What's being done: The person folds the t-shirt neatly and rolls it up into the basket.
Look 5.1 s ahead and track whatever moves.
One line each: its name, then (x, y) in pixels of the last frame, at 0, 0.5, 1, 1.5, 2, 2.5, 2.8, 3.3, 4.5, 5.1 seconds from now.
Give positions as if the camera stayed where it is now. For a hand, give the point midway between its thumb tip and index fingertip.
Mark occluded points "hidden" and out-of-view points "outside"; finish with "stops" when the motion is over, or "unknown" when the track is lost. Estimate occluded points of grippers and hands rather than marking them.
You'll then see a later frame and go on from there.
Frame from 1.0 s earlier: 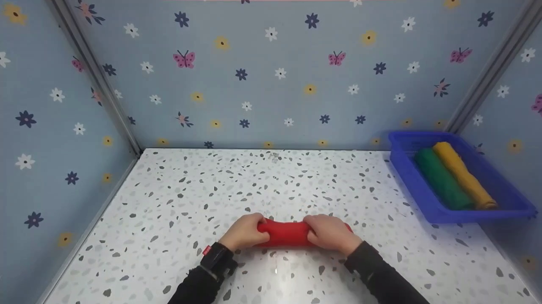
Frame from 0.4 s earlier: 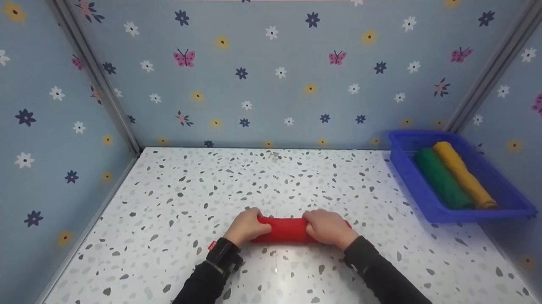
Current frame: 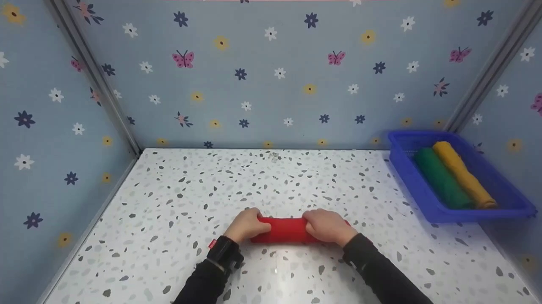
rolled red t-shirt: (298, 231) (298, 230) (299, 230) (299, 230) (300, 231) (302, 233) (311, 237) (341, 236) hidden (445, 161)
left hand: (258, 223) (259, 222) (259, 222) (259, 222) (259, 223) (259, 224) (260, 226) (245, 230) (242, 232) (241, 233)
right hand: (302, 220) (290, 214) (287, 229) (291, 230) (293, 231) (294, 233) (304, 236) (331, 235) unknown

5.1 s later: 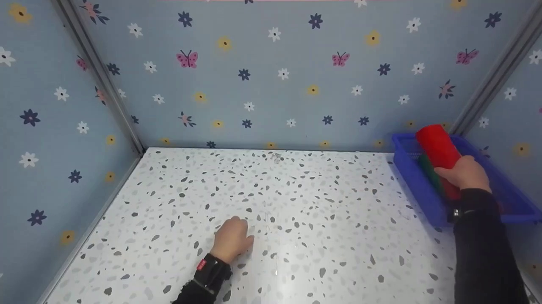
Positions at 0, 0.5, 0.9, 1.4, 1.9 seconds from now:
rolled red t-shirt: (450, 165) (448, 154) (443, 164) (433, 177) (431, 178)
right hand: (442, 166) (441, 155) (436, 164) (427, 177) (425, 174)

